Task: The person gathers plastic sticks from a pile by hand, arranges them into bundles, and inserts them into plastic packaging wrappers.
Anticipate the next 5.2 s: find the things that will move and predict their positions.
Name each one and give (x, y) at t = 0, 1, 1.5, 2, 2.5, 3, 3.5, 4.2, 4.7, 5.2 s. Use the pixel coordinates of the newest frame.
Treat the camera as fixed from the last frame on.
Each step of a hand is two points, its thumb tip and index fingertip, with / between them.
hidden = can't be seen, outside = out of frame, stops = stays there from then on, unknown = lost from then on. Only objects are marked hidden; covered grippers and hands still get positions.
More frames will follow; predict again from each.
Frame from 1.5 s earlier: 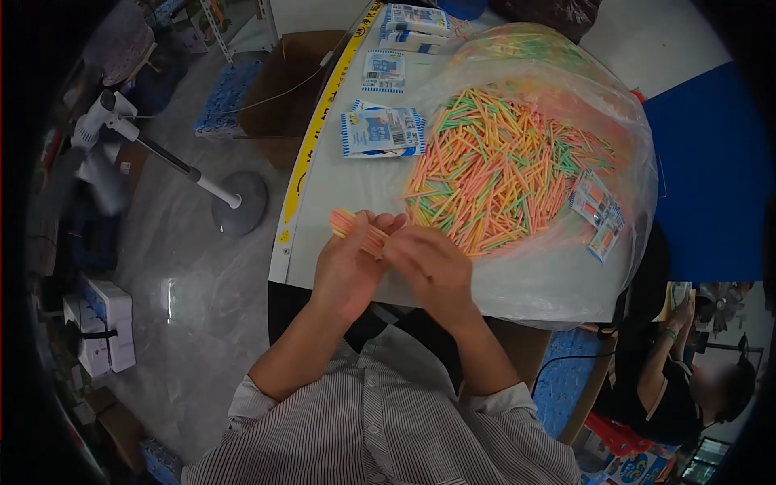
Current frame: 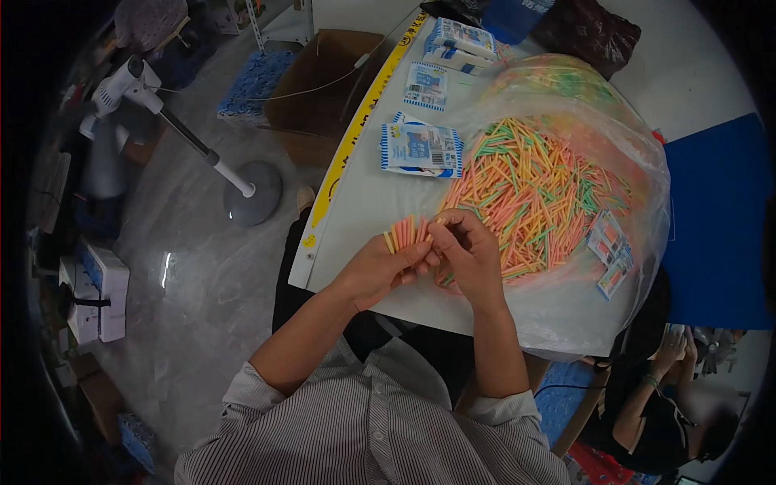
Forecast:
bundle of colorful plastic sticks: (410, 235) (412, 243) (413, 246) (411, 245) (411, 246) (417, 246) (413, 259) (420, 263) (518, 253) (501, 254)
left hand: (424, 239)/(431, 246) (425, 248)/(430, 253) (423, 252)/(428, 256) (421, 252)/(426, 258) (420, 255)/(425, 261) (419, 256)/(427, 263) (430, 271)/(431, 279) (418, 279)/(422, 294) (420, 194)/(423, 175) (416, 154)/(416, 152)
right hand: (436, 231)/(434, 226) (422, 234)/(420, 224) (415, 242)/(415, 233) (418, 239)/(417, 230) (414, 241)/(414, 233) (412, 240)/(412, 231) (414, 243)/(397, 233) (411, 256)/(396, 251) (502, 235)/(489, 237) (481, 238)/(480, 241)

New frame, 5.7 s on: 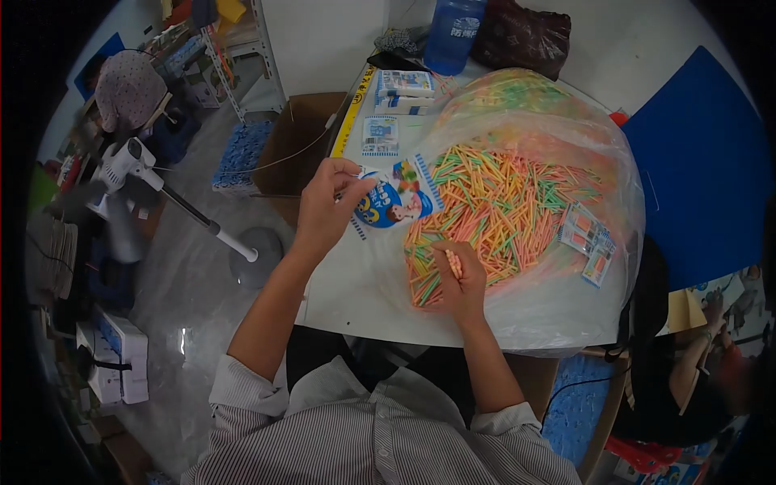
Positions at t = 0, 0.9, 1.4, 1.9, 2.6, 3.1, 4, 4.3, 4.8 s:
bundle of colorful plastic sticks: (455, 262) (423, 290) (431, 264) (406, 285) (412, 273) hidden hidden hidden hidden
blue and white plastic wrapper: (394, 198) (395, 253) (386, 259) (375, 253) (408, 274) (389, 257) (540, 279) (606, 269) (619, 270)
left hand: (367, 185)/(356, 175) (383, 276)/(367, 252) (381, 277)/(369, 252) (368, 263)/(362, 252) (399, 275)/(394, 268) (360, 259)/(354, 252) (397, 294)/(398, 270) (392, 290)/(393, 276) (393, 289)/(393, 283)
right hand: (437, 254)/(438, 250) (397, 280)/(407, 279) (407, 262)/(410, 259) (395, 290)/(411, 275) (416, 285)/(408, 241) (399, 278)/(401, 257) (553, 277)/(556, 267) (616, 255)/(616, 253) (629, 252)/(634, 254)

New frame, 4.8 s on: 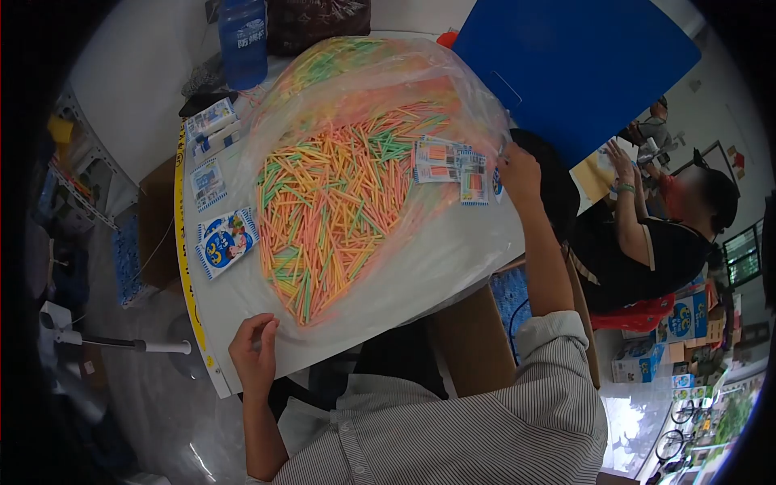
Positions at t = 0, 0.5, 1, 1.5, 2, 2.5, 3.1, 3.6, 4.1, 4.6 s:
blue and white plastic wrapper: (498, 177) (477, 182) stops
bundle of colorful plastic sticks: hidden hidden hidden hidden hidden (306, 170) (326, 200) (315, 215) (274, 216) (261, 221)
left hand: (271, 324)/(269, 318) (270, 324)/(266, 319) (277, 322)/(275, 316) (302, 226)/(296, 224) (334, 200)/(310, 223) (317, 177)/(301, 193) (342, 208)/(348, 218) (337, 214)/(336, 226) (286, 201)/(295, 208) (271, 203)/(283, 208)
right hand: (499, 156)/(505, 154) (492, 172)/(494, 173) (371, 222)/(384, 211) (338, 232)/(338, 210) (341, 238)/(345, 220) (356, 232)/(357, 216) (329, 166)/(325, 164) (306, 193)/(295, 188) (540, 336)/(626, 112) (551, 308)/(605, 155)

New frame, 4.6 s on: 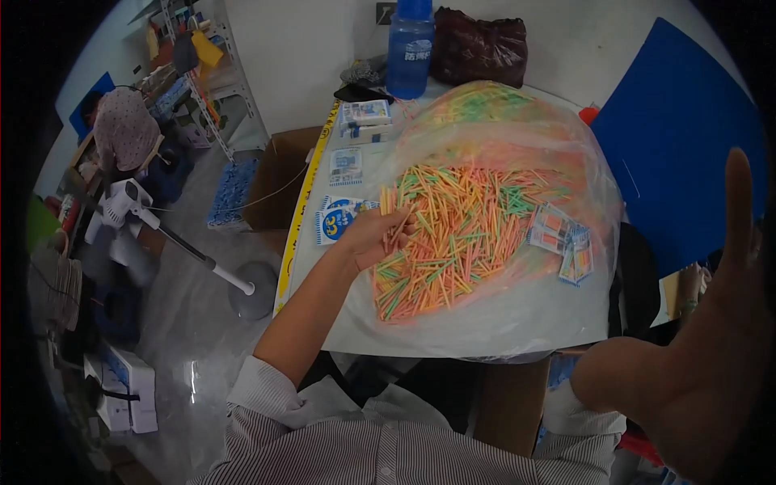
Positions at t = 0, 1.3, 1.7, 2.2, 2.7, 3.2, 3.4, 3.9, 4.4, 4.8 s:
bundle of colorful plastic sticks: (390, 218) (401, 211) (415, 249) (388, 230) (364, 287) (322, 282) (313, 279) (312, 281) (316, 286) (317, 288)
left hand: (405, 208)/(413, 216) (403, 194)/(417, 190) (425, 244)/(438, 247) (391, 220)/(410, 216) (374, 280)/(390, 283) (331, 283)/(344, 293) (322, 280)/(334, 288) (321, 282)/(328, 290) (328, 289)/(332, 297) (326, 288)/(334, 301)
right hand: (604, 331)/(653, 245) (453, 224)/(460, 207) (465, 209)/(444, 193) (436, 250)/(417, 235) (391, 243)/(365, 242) (329, 277)/(327, 274) (323, 272)/(322, 268) (325, 276)/(326, 270) (327, 272)/(324, 267) (323, 278)/(318, 268)

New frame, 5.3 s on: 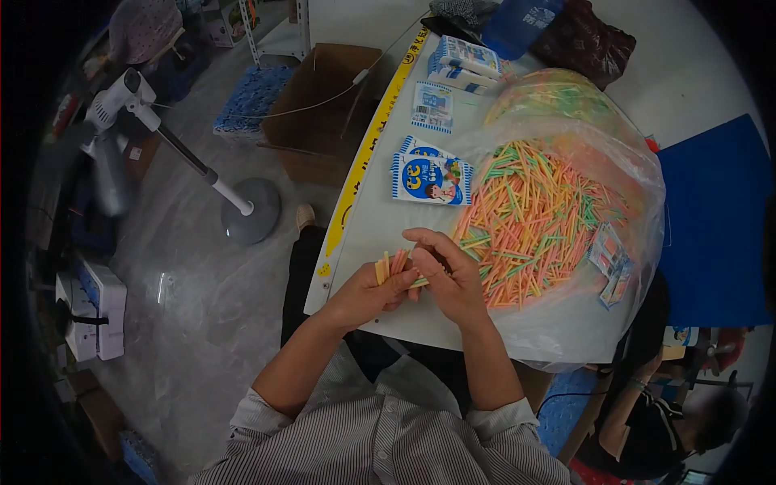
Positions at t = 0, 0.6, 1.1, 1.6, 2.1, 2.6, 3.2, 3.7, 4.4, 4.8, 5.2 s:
bundle of colorful plastic sticks: (396, 267) (396, 267) (398, 268) (403, 274) (406, 276) (407, 287) (455, 292) (524, 282) (493, 289) (491, 291) (547, 297)
blue and white plastic wrapper: (432, 178) (432, 178) (432, 178) (432, 178) (432, 178) (432, 178) (432, 178) (432, 178) (442, 168) (432, 169) (449, 232)
left hand: (411, 266)/(414, 285) (411, 266)/(413, 289) (409, 267)/(412, 292) (420, 278)/(417, 303) (418, 280)/(417, 303) (423, 297)/(418, 305) (445, 318)/(443, 318) (438, 197)/(445, 183) (459, 185)/(455, 179) (446, 171)/(446, 156) (451, 239)/(445, 194)
right hand: (419, 255)/(410, 238) (419, 254)/(407, 245) (416, 256)/(407, 252) (409, 266)/(398, 258) (405, 270)/(395, 258) (410, 266)/(398, 258) (461, 270)/(442, 276) (510, 266)/(504, 269) (479, 277)/(485, 277) (479, 278)/(483, 274) (518, 278)/(520, 264)

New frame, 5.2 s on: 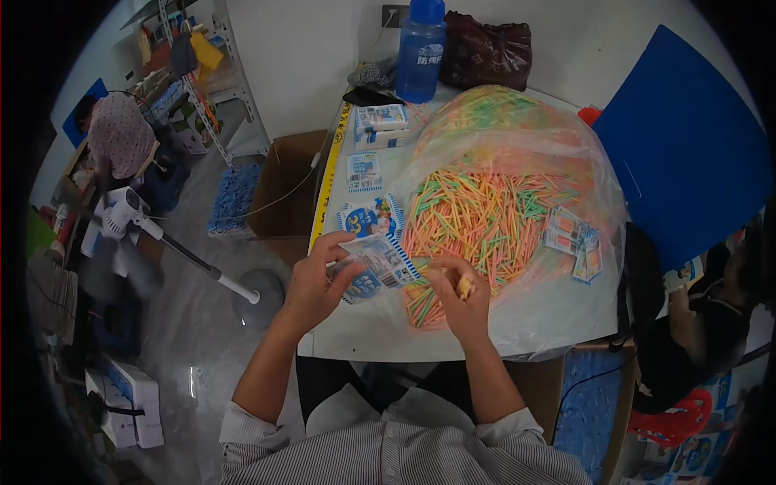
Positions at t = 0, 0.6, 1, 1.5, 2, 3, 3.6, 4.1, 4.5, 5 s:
bundle of colorful plastic sticks: (464, 286) (388, 317) (405, 298) (380, 315) (390, 303) (360, 295) hidden hidden hidden hidden
blue and white plastic wrapper: (376, 263) (370, 281) (360, 288) (350, 294) (384, 304) (355, 293) (358, 292) (377, 306) (564, 271) (581, 270)
left hand: (361, 265)/(347, 237) (362, 310)/(337, 280) (357, 310)/(352, 294) (345, 302)/(340, 294) (378, 307)/(372, 301) (349, 294)/(344, 298) (329, 297)/(331, 295) (373, 328)/(371, 318) (372, 325)/(373, 308) (370, 353)/(380, 345)
right hand: (430, 279)/(430, 268) (373, 313)/(384, 313) (382, 292)/(387, 291) (370, 325)/(389, 303) (398, 322)/(398, 292) (373, 301)/(365, 287) (386, 302)/(383, 286) (393, 309)/(393, 296) (574, 264)/(575, 253) (594, 260)/(605, 251)

